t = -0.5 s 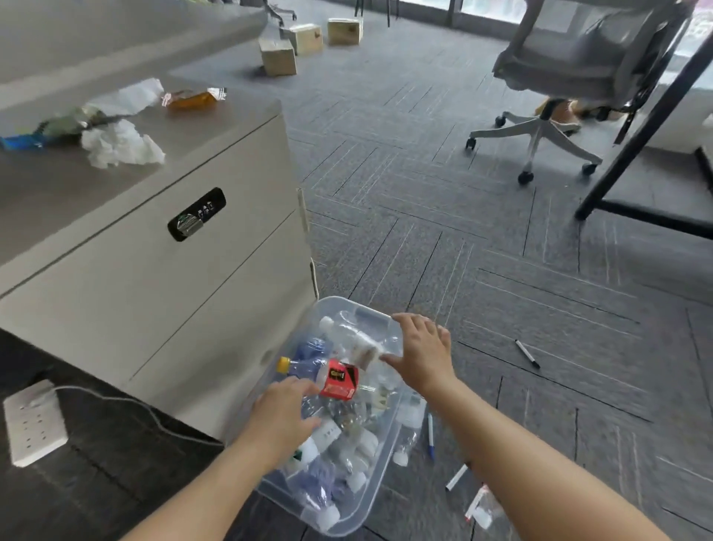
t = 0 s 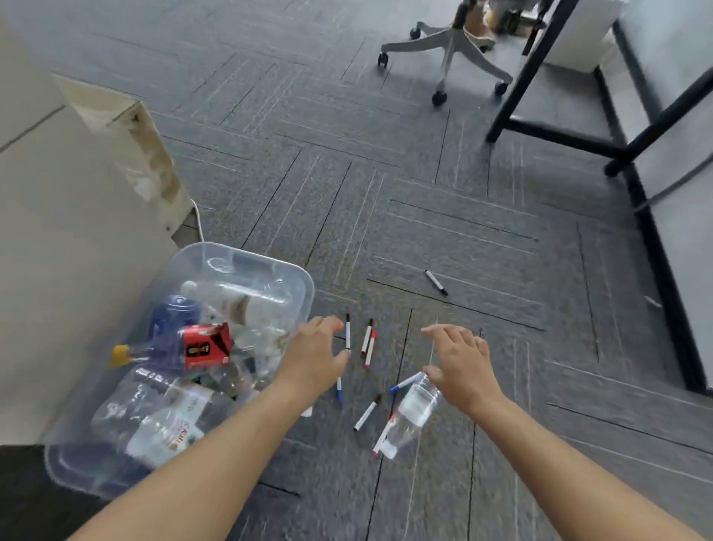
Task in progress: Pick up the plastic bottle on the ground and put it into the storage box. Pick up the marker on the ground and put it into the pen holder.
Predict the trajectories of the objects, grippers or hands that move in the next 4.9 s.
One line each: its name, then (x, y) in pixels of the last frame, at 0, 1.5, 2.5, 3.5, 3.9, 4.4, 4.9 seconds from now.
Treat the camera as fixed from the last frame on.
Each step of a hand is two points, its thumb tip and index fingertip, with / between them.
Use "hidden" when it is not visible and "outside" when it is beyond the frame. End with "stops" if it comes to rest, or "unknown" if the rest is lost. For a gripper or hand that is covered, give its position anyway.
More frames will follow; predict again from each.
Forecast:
clear plastic bottle: (306, 411) (347, 334) (88, 332) hidden hidden hidden hidden
clear plastic bottle with white label: (410, 415) (426, 415) (237, 379) stops
blue-capped marker: (339, 389) (339, 389) (339, 389) (339, 389) (345, 371) (355, 393) (356, 394)
blue-capped marker: (407, 383) (407, 383) (407, 383) (407, 383) (403, 383) (405, 407) (401, 414)
left hand: (347, 351)/(340, 330) (341, 370)/(333, 302) (100, 317)/(103, 304) (348, 377)/(332, 367) (347, 379)/(340, 375) (367, 402)/(363, 399) (368, 404)/(363, 405)
right hand: (426, 366)/(422, 330) (441, 428)/(414, 384) (292, 329)/(260, 279) (405, 415)/(403, 388) (404, 391)/(401, 377) (402, 416)/(407, 414) (394, 421)/(399, 423)

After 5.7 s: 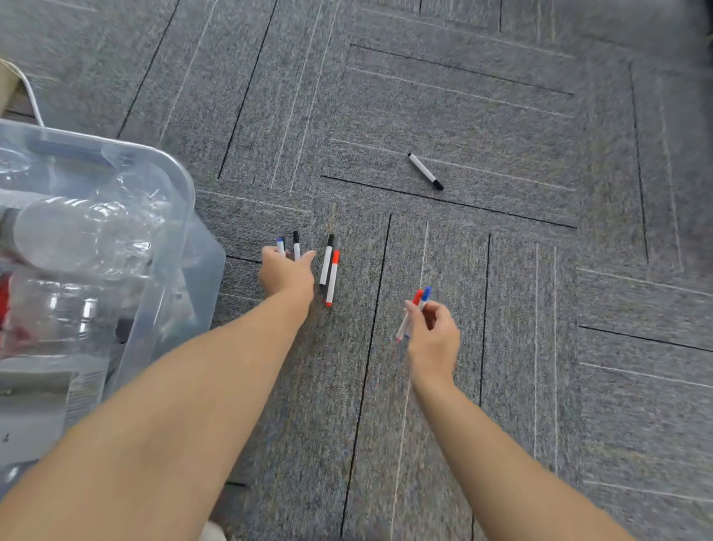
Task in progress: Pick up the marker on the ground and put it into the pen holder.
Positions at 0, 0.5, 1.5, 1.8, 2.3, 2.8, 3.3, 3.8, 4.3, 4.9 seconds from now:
blue-capped marker: (281, 248) (279, 244) (316, 240) (308, 249) (271, 264) (280, 248) hidden hidden hidden hidden
blue-capped marker: (423, 299) (440, 193) (432, 192) (382, 264) (347, 267) (364, 253) hidden hidden hidden hidden
red-capped marker: (409, 315) (434, 198) (427, 193) (400, 220) (354, 266) (368, 242) hidden hidden hidden hidden
black-capped marker: (296, 247) (300, 254) (311, 233) (310, 240) (269, 249) (279, 232) hidden hidden hidden hidden
black-capped marker: (326, 260) (326, 260) (331, 246) (324, 291) (277, 254) (287, 237) hidden hidden hidden hidden
red-capped marker: (332, 278) (332, 278) (332, 278) (332, 278) (337, 264) hidden hidden hidden hidden hidden
black-capped marker: (426, 172) (426, 172) (405, 185) (392, 253) (343, 253) (358, 238) hidden hidden hidden hidden
left hand: (309, 249)/(287, 254) (297, 238)/(300, 252) (327, 252)/(323, 258) (316, 259)/(315, 275) (285, 251)/(294, 269) (296, 232)/(307, 252) unknown
right hand: (413, 303)/(412, 307) (429, 200)/(425, 205) (409, 196)/(413, 199) (374, 264)/(377, 276) (324, 262)/(341, 269) (354, 252)/(353, 266) unknown

